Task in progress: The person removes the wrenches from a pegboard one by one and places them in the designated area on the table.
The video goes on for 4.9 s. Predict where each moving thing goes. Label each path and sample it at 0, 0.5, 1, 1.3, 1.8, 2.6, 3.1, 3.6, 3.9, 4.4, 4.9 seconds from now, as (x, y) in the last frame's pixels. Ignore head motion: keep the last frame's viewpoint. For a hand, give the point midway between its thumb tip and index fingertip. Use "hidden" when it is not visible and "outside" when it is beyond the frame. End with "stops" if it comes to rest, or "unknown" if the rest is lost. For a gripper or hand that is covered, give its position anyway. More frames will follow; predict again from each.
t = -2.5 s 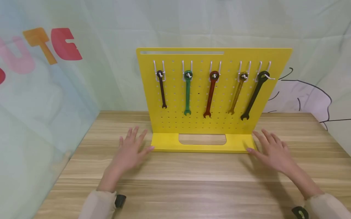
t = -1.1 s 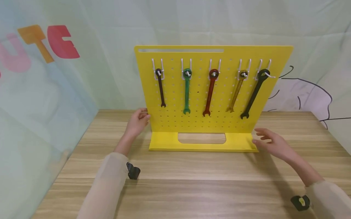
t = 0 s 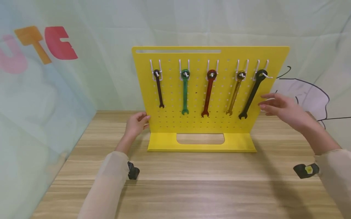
large black wrench: (252, 94) (252, 94) (251, 95) (252, 97) (256, 99) (260, 101) (264, 106) (263, 114) (256, 124) (238, 143) (218, 153)
right hand: (252, 102) (247, 95) (244, 97) (244, 100) (247, 100) (249, 101) (255, 106) (253, 115) (247, 123) (230, 141) (211, 148)

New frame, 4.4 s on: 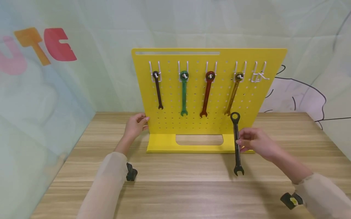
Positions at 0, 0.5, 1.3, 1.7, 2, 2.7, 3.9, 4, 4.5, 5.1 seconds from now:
large black wrench: (237, 144) (217, 153) (192, 167) (181, 173) (174, 177) (166, 185) (163, 185) stops
right hand: (229, 141) (210, 149) (185, 162) (174, 168) (168, 171) (161, 177) (177, 161) (180, 158) (197, 141) (216, 124)

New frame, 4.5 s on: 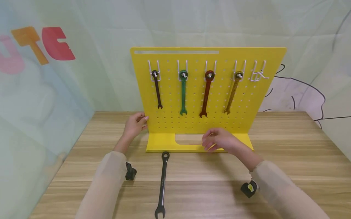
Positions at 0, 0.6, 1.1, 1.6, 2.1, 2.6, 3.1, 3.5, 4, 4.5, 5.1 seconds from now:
gold wrench: (233, 93) (233, 93) (233, 93) (233, 93) (233, 93) (235, 97) (235, 99) (236, 99) (239, 102) (237, 107) (227, 122)
right hand: (196, 140) (216, 123) (226, 108) (226, 98) (226, 96) (227, 99) (228, 100) (229, 100) (231, 102) (229, 107) (219, 122)

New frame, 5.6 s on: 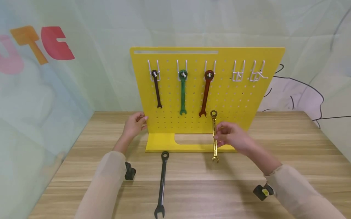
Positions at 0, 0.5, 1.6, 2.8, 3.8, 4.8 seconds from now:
gold wrench: (214, 137) (203, 151) (185, 177) (182, 178) stops
right hand: (208, 135) (196, 149) (178, 173) (178, 171) (188, 149) (201, 118)

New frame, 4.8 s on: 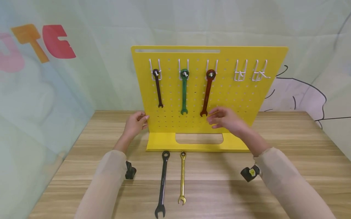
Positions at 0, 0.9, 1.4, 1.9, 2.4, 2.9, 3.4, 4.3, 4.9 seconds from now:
red wrench: (207, 93) (207, 93) (207, 93) (208, 95) (208, 97) (209, 99) (210, 100) (213, 100) (213, 104)
right hand: (202, 118) (204, 99) (203, 96) (202, 97) (201, 100) (202, 99) (203, 99) (204, 100) (205, 103)

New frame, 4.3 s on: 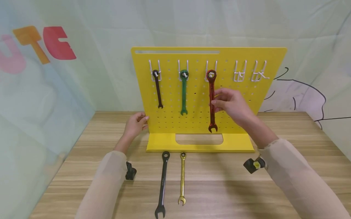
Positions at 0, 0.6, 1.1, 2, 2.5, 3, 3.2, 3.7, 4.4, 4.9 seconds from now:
red wrench: (212, 101) (213, 104) (214, 114) (209, 150) (202, 170) (200, 177) (200, 179) (200, 181) stops
right hand: (204, 100) (205, 104) (206, 113) (203, 146) (195, 164) (192, 170) (192, 171) (192, 174) (193, 175) (194, 172)

